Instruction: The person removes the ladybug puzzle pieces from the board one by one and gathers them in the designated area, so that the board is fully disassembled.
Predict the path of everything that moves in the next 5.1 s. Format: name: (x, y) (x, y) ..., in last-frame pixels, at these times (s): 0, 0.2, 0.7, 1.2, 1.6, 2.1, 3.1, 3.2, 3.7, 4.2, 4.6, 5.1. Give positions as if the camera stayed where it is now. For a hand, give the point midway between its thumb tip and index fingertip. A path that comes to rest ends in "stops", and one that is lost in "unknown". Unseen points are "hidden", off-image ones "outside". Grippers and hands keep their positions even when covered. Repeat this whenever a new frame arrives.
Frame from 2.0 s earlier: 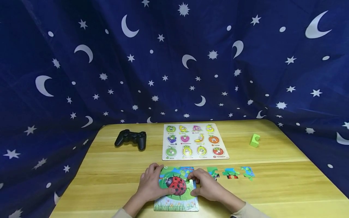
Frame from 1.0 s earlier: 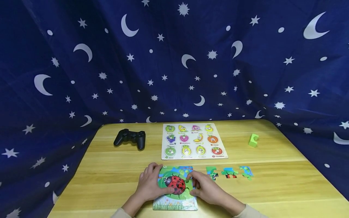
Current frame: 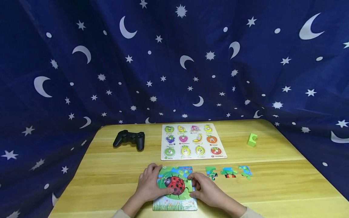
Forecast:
red and green ladybug puzzle piece: (186, 186) (186, 185) (210, 184) (259, 193) (254, 185) stops
right hand: (192, 190) (192, 190) (219, 189) (270, 196) (264, 190) (264, 190) (263, 188) (263, 188) (217, 183) (181, 191) stops

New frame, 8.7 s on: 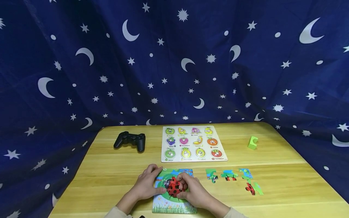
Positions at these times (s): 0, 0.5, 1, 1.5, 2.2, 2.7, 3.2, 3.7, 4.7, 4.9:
red black-spotted puzzle piece: (175, 187) (175, 188) (174, 189) (185, 186) (254, 183) (250, 184) (240, 189) stops
right hand: (180, 193) (179, 194) (179, 194) (191, 190) (261, 186) (260, 187) (248, 192) (247, 194) stops

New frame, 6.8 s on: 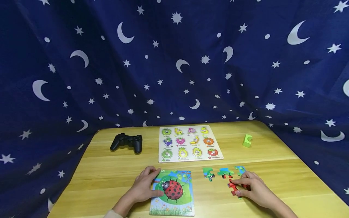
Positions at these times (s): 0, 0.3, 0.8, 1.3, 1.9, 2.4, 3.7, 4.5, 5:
green puzzle piece with ladybug head: (160, 187) (160, 187) (160, 187) (160, 187) (162, 188) (164, 188) (180, 184) (224, 191) (217, 192)
right hand: (238, 190) (234, 186) (175, 194) (169, 196) (169, 197) (169, 195) (186, 190) (233, 193) (223, 194)

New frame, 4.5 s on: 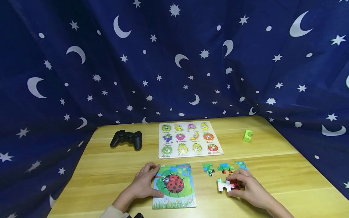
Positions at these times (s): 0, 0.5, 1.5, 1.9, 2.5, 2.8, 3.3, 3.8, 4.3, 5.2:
green puzzle piece with ladybug head: (224, 186) (217, 187) (216, 185) stops
ladybug puzzle board: (174, 186) (174, 186) (174, 186) (174, 186) (174, 186) (174, 186) (174, 186) (174, 187) (170, 182) (168, 181)
left hand: (166, 181) (166, 181) (166, 181) (166, 181) (166, 182) (166, 181) (166, 182) (166, 182) (179, 186) (176, 186)
right hand: (232, 188) (223, 189) (222, 187) (221, 186) (221, 186) (221, 186) (218, 184) (188, 197) (184, 192) (185, 195)

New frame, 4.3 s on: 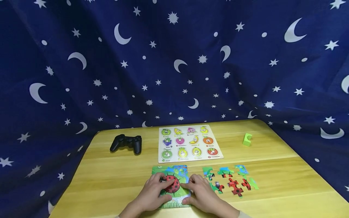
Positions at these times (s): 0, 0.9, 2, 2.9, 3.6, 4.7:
green and white corner puzzle piece: (181, 198) (181, 198) (181, 196) (188, 205) (188, 205) hidden
right hand: (184, 197) (184, 200) (184, 201) (191, 197) (189, 208) unknown

